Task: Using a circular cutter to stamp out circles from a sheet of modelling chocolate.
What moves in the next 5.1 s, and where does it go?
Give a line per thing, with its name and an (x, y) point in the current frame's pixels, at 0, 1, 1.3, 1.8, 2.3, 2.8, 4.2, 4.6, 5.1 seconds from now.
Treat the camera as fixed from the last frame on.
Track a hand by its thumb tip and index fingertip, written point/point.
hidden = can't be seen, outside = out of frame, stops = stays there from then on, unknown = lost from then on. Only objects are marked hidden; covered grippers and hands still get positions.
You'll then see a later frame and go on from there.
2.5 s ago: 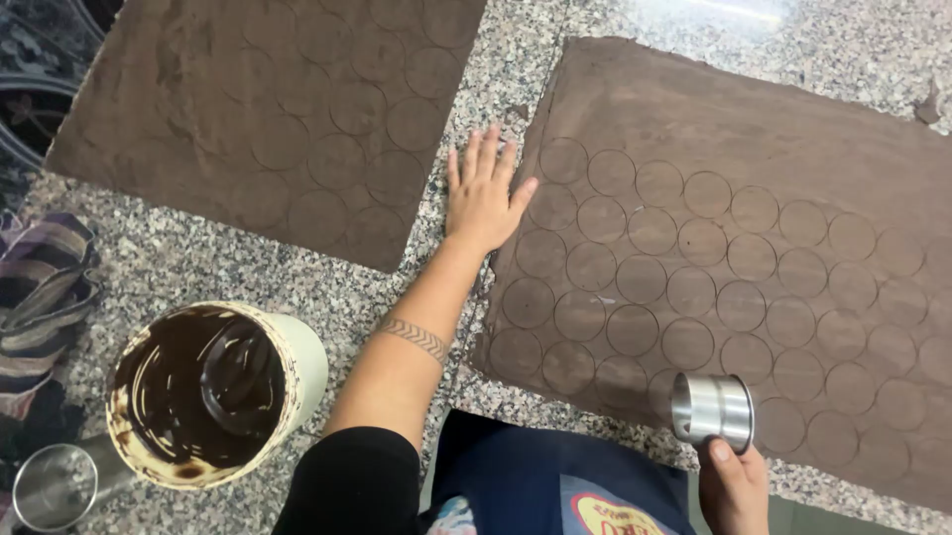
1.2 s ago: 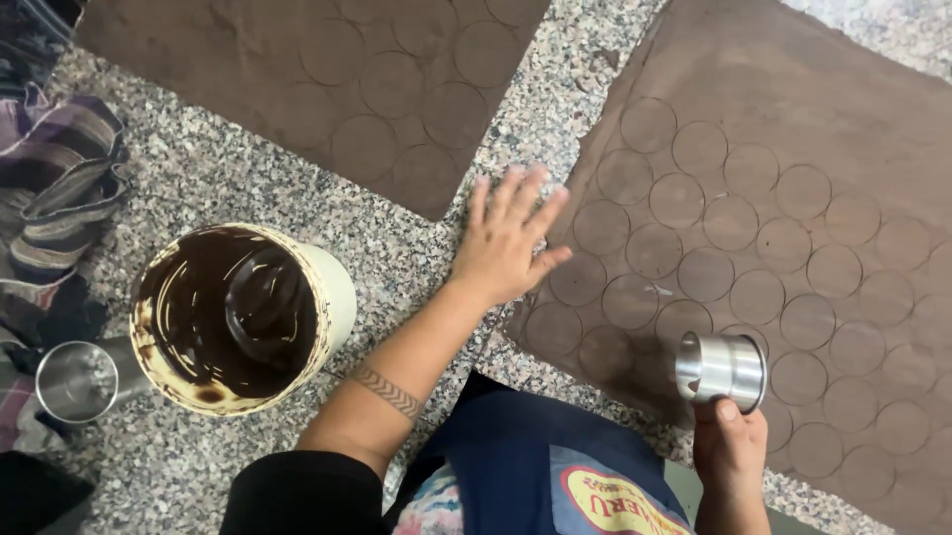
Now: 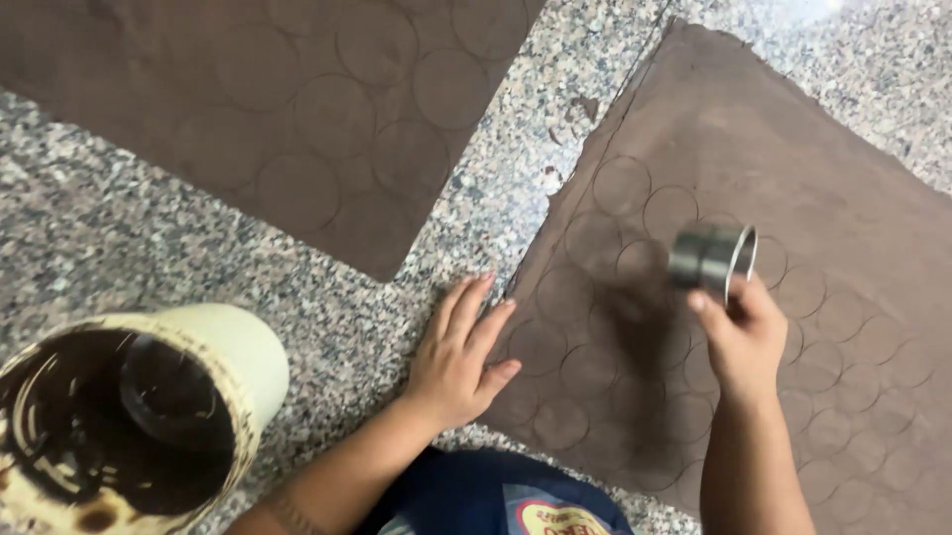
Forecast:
round metal cutter: (712, 260) (655, 136) (653, 136) (652, 135) (651, 135) (654, 129) (686, 136) (678, 152) (671, 152)
left hand: (518, 362)/(507, 297) (508, 349)/(495, 307) (509, 349)/(495, 309) (508, 351)/(494, 314) (506, 350)/(493, 314) (502, 350)/(489, 315) stops
right hand: (695, 298)/(707, 274) (633, 164)/(658, 140) (631, 167)/(657, 132) (634, 166)/(654, 136) (644, 167)/(657, 143) (791, 149)/(780, 150) (673, 161)/(708, 94) (664, 179)/(697, 119) (657, 179)/(691, 120)

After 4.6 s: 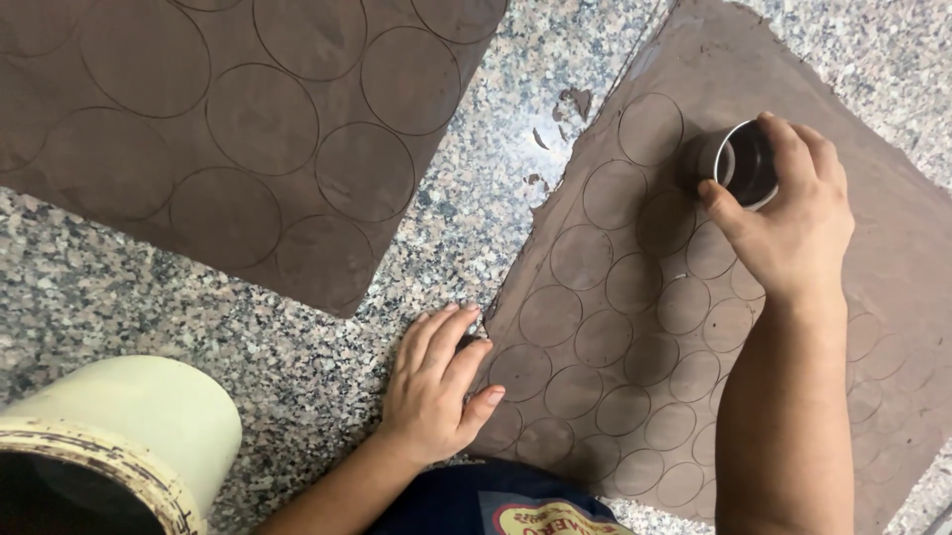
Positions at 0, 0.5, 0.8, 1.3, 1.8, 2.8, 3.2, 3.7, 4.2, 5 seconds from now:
round metal cutter: (733, 165) (725, 164) (725, 164) (730, 162) (732, 168) (759, 169) (795, 202) (789, 213) stops
right hand: (709, 196)/(766, 129) (701, 194)/(758, 129) (702, 194)/(758, 130) (707, 195)/(765, 126) (788, 178)/(856, 121) (727, 198)/(795, 137) (766, 228)/(841, 172) (755, 232)/(829, 182) (751, 238)/(824, 187) (779, 219)/(869, 155)

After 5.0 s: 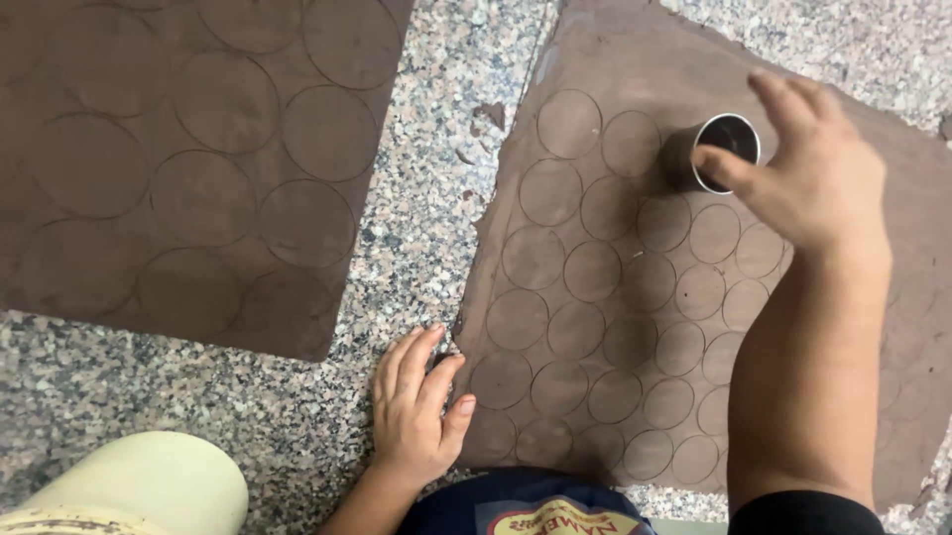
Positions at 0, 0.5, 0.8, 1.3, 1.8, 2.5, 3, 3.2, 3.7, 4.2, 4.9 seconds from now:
round metal cutter: (712, 153) (709, 148) (709, 147) (708, 146) (722, 159) (709, 153) (767, 182) stops
left hand: (470, 395)/(456, 357) (469, 392)/(456, 355) (468, 392)/(455, 353) (469, 389)/(456, 351) (467, 387)/(454, 348) (465, 384)/(452, 345) (461, 382)/(449, 345) (459, 381)/(446, 345) stops
right hand: (704, 155)/(772, 68) (690, 173)/(739, 104) (689, 172)/(739, 101) (689, 171)/(738, 101) (829, 113)/(868, 67) (690, 176)/(751, 118) (749, 197)/(814, 147) (751, 200)/(817, 152) (742, 202)/(807, 155) stops

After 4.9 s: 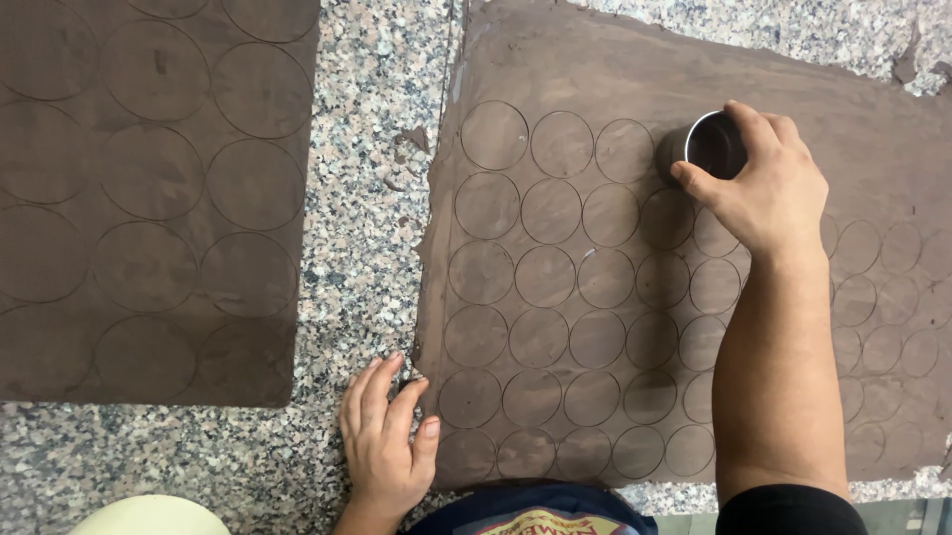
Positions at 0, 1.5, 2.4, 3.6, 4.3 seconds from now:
round metal cutter: (705, 149) (774, 134) (755, 141) (734, 133) (730, 165)
left hand: (433, 417)/(420, 383) (427, 406)/(414, 373) (424, 399)/(410, 367) (407, 387)/(391, 357) (392, 392)/(378, 364)
right hand: (680, 171)/(736, 107) (752, 143)/(811, 97) (737, 156)/(788, 111) (712, 138)/(781, 96) (720, 195)/(774, 146)

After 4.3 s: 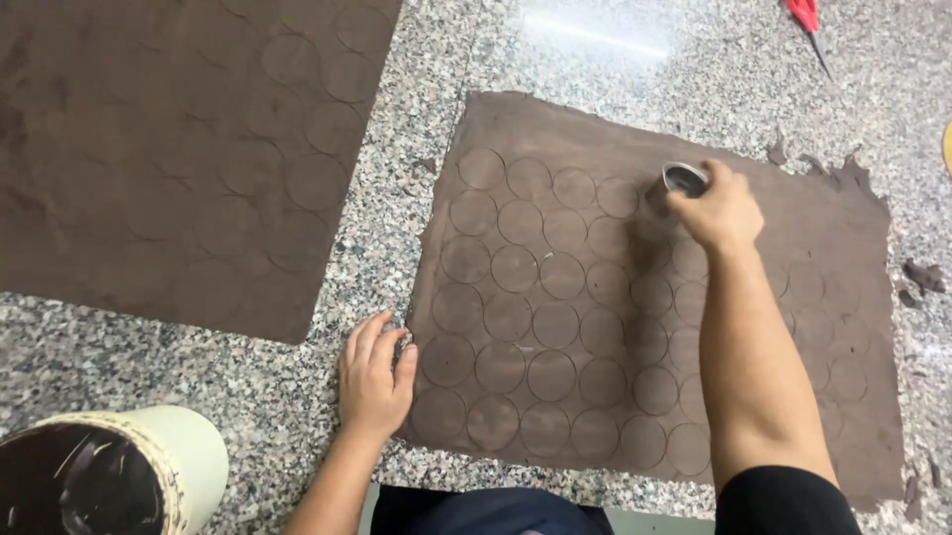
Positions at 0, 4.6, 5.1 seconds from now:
left hand: (411, 349)/(401, 331) (529, 394)/(502, 347) (617, 517)/(595, 466)

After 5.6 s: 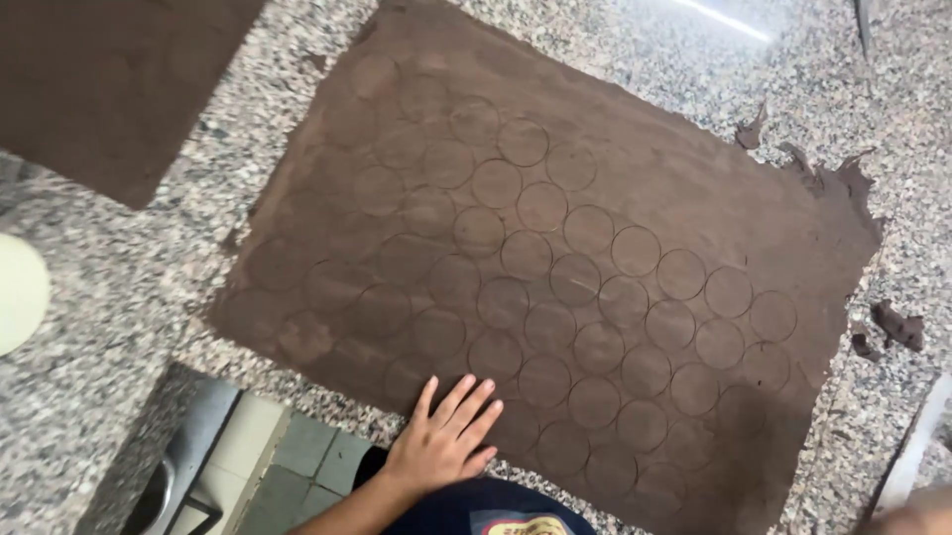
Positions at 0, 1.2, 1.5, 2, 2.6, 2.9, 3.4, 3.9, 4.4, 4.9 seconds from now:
round metal cutter: hidden (639, 174) (639, 176) (639, 178) (642, 184) (632, 184) (613, 182) (677, 166) (678, 200) (678, 202)

